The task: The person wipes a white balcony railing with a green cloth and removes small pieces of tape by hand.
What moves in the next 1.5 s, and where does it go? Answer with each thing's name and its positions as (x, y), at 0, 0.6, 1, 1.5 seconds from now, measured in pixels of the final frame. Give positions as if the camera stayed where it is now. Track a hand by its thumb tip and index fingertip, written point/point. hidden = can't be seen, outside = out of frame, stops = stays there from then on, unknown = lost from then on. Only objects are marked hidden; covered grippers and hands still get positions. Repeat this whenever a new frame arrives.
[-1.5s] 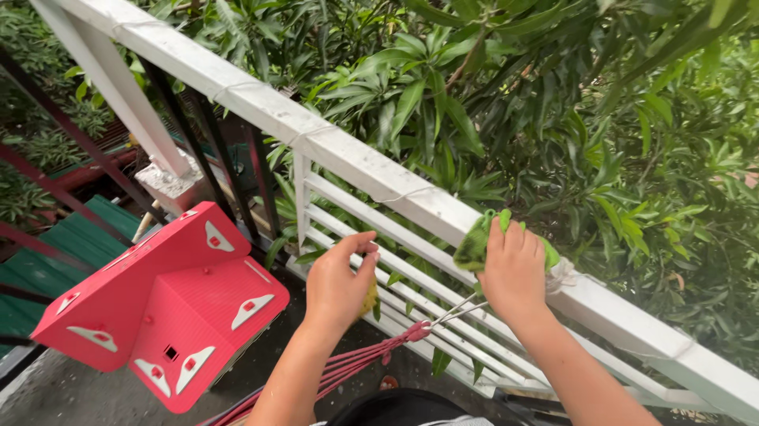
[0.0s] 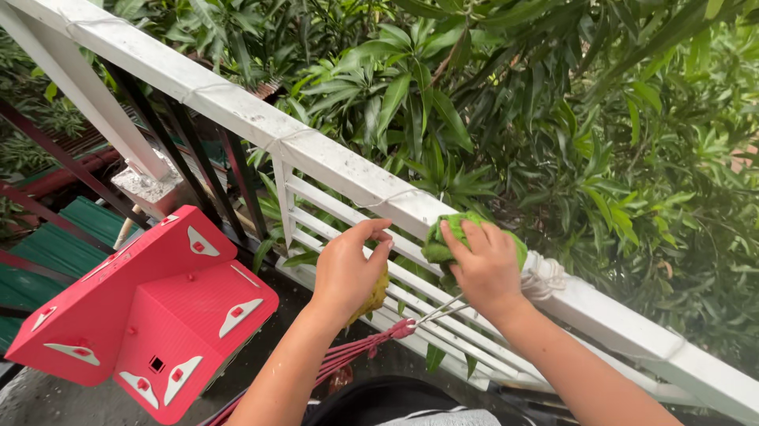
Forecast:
green cloth: (465, 237) (444, 227) (450, 224) (430, 215)
right hand: (451, 263)/(440, 222) (439, 252)/(421, 215) (446, 252)/(426, 215) (420, 241)/(404, 196)

